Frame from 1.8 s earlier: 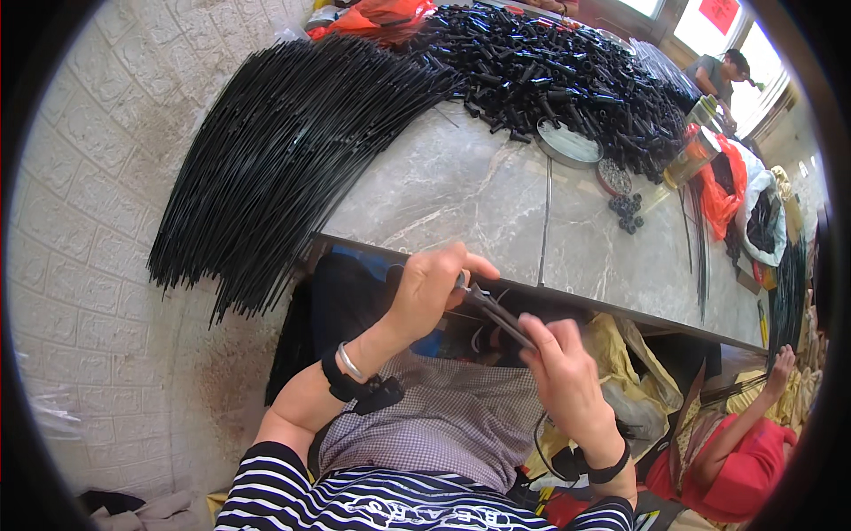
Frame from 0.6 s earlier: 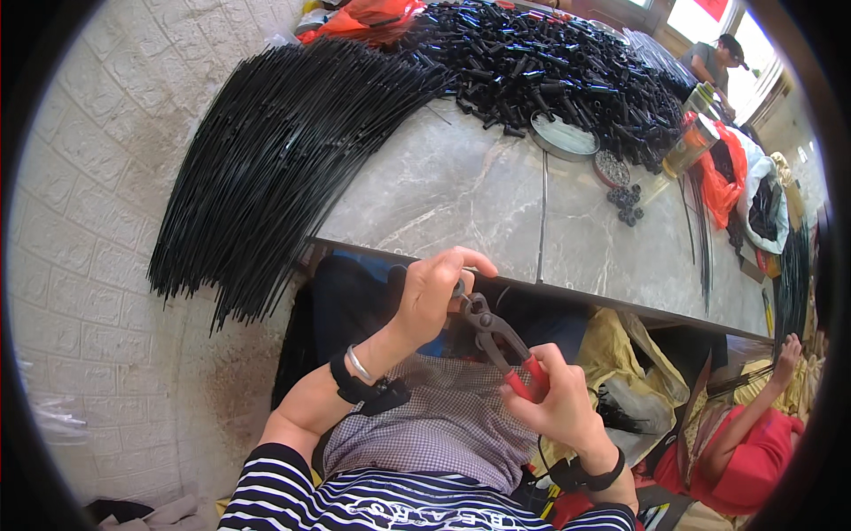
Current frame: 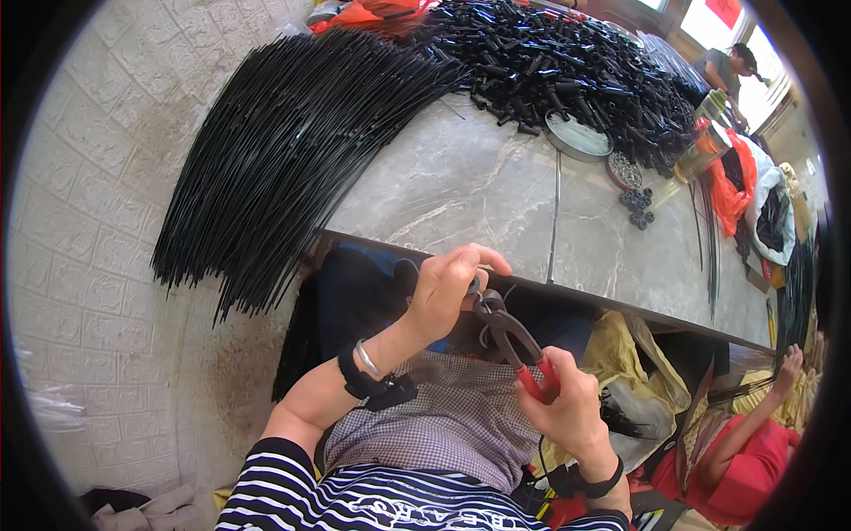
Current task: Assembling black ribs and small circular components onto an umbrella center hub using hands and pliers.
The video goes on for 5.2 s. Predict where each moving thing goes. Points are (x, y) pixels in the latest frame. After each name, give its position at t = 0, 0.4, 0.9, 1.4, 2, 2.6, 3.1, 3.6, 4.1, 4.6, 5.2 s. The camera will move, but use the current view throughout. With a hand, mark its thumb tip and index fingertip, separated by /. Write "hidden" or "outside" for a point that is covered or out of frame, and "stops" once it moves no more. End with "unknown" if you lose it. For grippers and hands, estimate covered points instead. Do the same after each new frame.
red-handled pliers: (516, 348) (508, 372) (494, 363) (494, 364) (518, 352) (497, 362) (496, 360) (495, 358) (496, 359) (497, 363) (503, 368)
umbrella frame with round black hub: (472, 287) (466, 300) (462, 303) (461, 310) (448, 277) (456, 284) (453, 281) (453, 281) (453, 283) (453, 291) (455, 293)
left hand: (471, 255)/(499, 273) (468, 256)/(501, 305) (468, 260)/(496, 309) (469, 272)/(486, 314) (443, 234)/(490, 258) (444, 238)/(494, 268) (436, 232)/(492, 266) (437, 233)/(492, 263) (439, 236)/(490, 272) (450, 242)/(490, 296) (450, 248)/(491, 287)
right hand: (516, 396)/(533, 364) (522, 434)/(494, 401) (496, 412)/(487, 364) (499, 406)/(498, 366) (526, 390)/(509, 371) (521, 392)/(486, 378) (517, 390)/(481, 375) (519, 387)/(482, 369) (522, 389)/(485, 377) (523, 391)/(485, 374) (506, 403)/(491, 407)

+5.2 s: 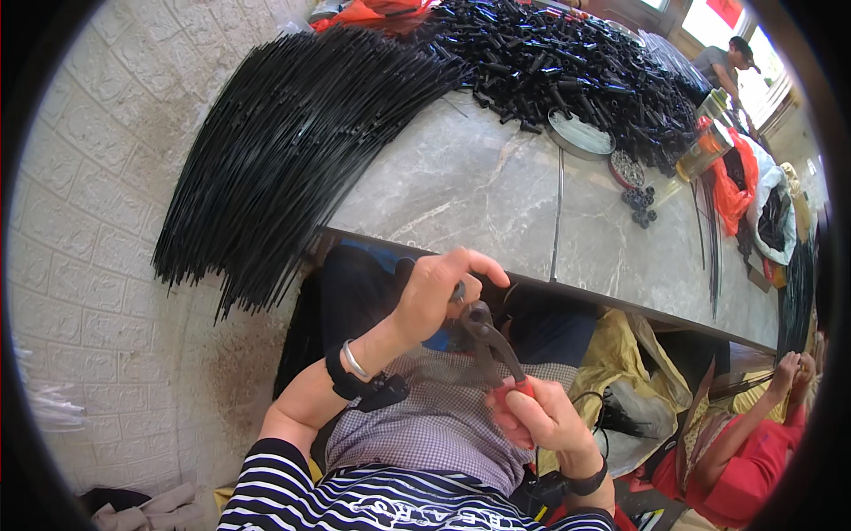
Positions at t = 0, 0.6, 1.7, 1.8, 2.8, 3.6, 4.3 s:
red-handled pliers: (505, 365) (583, 254) (590, 257) stops
umbrella frame with round black hub: (457, 291) (439, 243) (473, 282) stops
small metal pin: hidden hidden (638, 184) (636, 190) (489, 284) stops
left hand: (452, 245)/(493, 285) (438, 252)/(454, 239) (468, 294)/(488, 278) (467, 296)/(488, 279) (472, 304)/(490, 261) stops
right hand: (508, 400)/(493, 405) (587, 278)/(602, 251) (650, 188)/(640, 183) (646, 195)/(636, 190) (500, 293)/(491, 284) stops

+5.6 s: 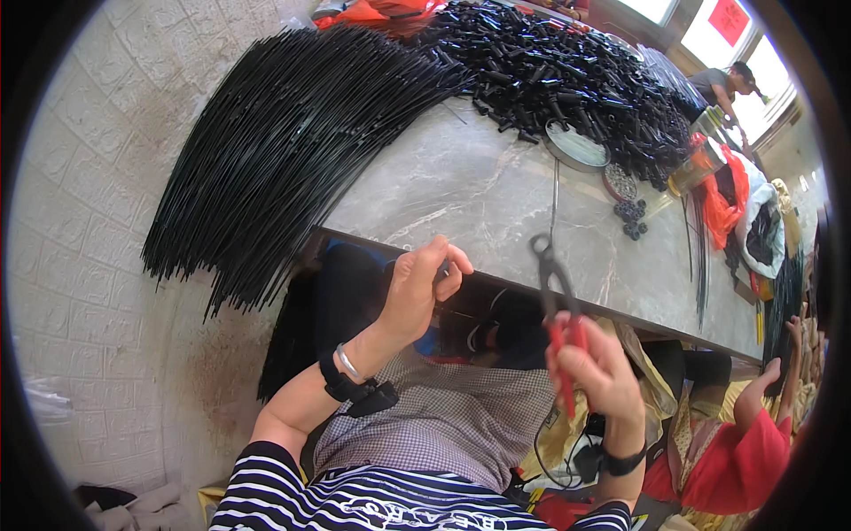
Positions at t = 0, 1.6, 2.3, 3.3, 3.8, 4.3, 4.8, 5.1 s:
red-handled pliers: (558, 312) (507, 373) (496, 348) (613, 277) stops
umbrella frame with round black hub: (443, 269) (459, 292) (470, 286) (687, 403) (316, 381) hidden hidden hidden
left hand: (438, 237)/(469, 273) (458, 263)/(484, 293) (458, 250)/(485, 281) (555, 417)/(593, 327) (315, 399)/(307, 382) (280, 355)/(264, 337) (327, 371)/(324, 365) (348, 246)/(325, 187)
right hand: (565, 348)/(553, 325) (524, 392)/(499, 366) (492, 388)/(493, 364) (668, 395)/(657, 384) (469, 362)/(463, 328) (474, 361)/(469, 335) (474, 362)/(467, 341) (473, 379)/(468, 354)

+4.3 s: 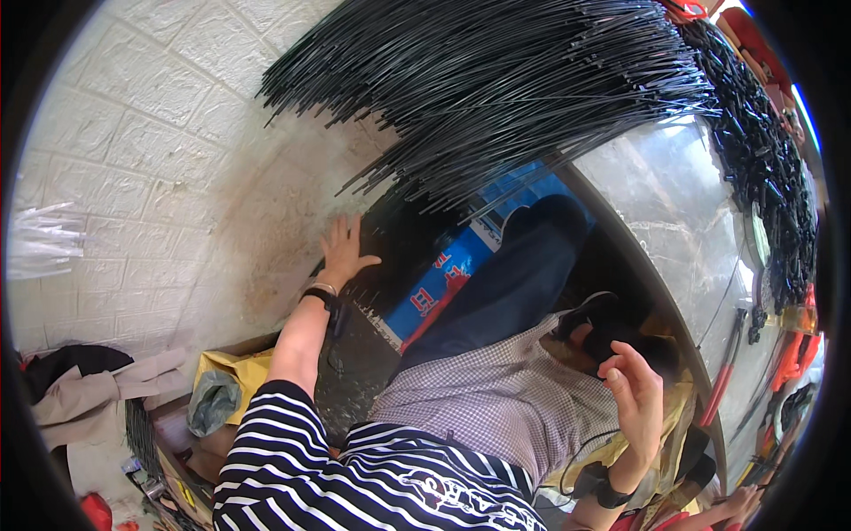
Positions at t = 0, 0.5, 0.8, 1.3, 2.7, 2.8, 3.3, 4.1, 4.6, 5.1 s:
small bunch of black ribs: hidden hidden hidden hidden (628, 121) (626, 123) (606, 142) (617, 201) (650, 238) (659, 245)
left hand: (369, 249)/(360, 222) (439, 301)/(438, 292) (573, 196)/(607, 125) (537, 150)/(549, 123) (559, 152)/(549, 132) (565, 151)/(549, 134) (577, 150)/(551, 136) (579, 166)/(576, 170) (663, 209)/(640, 201) (672, 224)/(657, 223)
right hand: (610, 374)/(615, 346) (605, 373)/(609, 349) (601, 391)/(608, 365) (615, 391)/(621, 369) (597, 241)/(574, 227) (592, 236)/(569, 222) (572, 182)/(552, 170) (597, 194)/(582, 183) (653, 260)/(631, 228) (664, 262)/(639, 242)

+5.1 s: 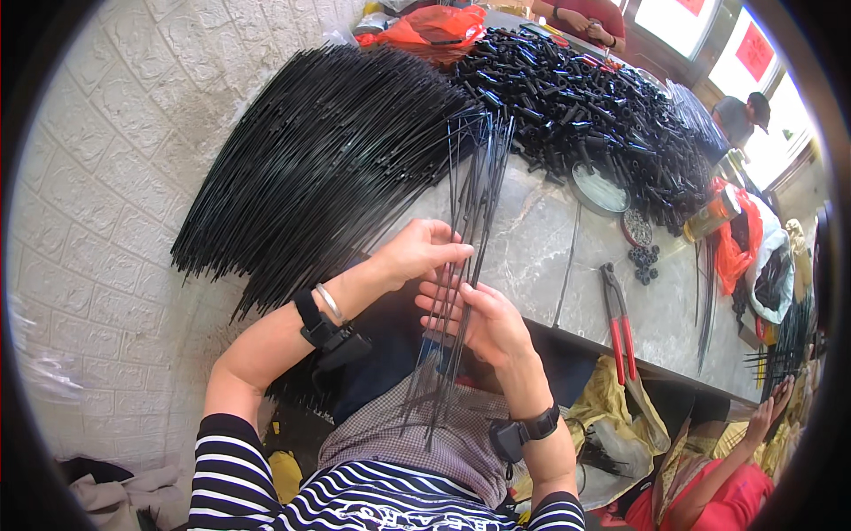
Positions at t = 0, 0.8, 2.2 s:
small bunch of black ribs: (463, 269) (469, 273) (479, 279)
right hand: (464, 281)/(439, 277) (472, 291)/(457, 288) (512, 293)/(491, 290)

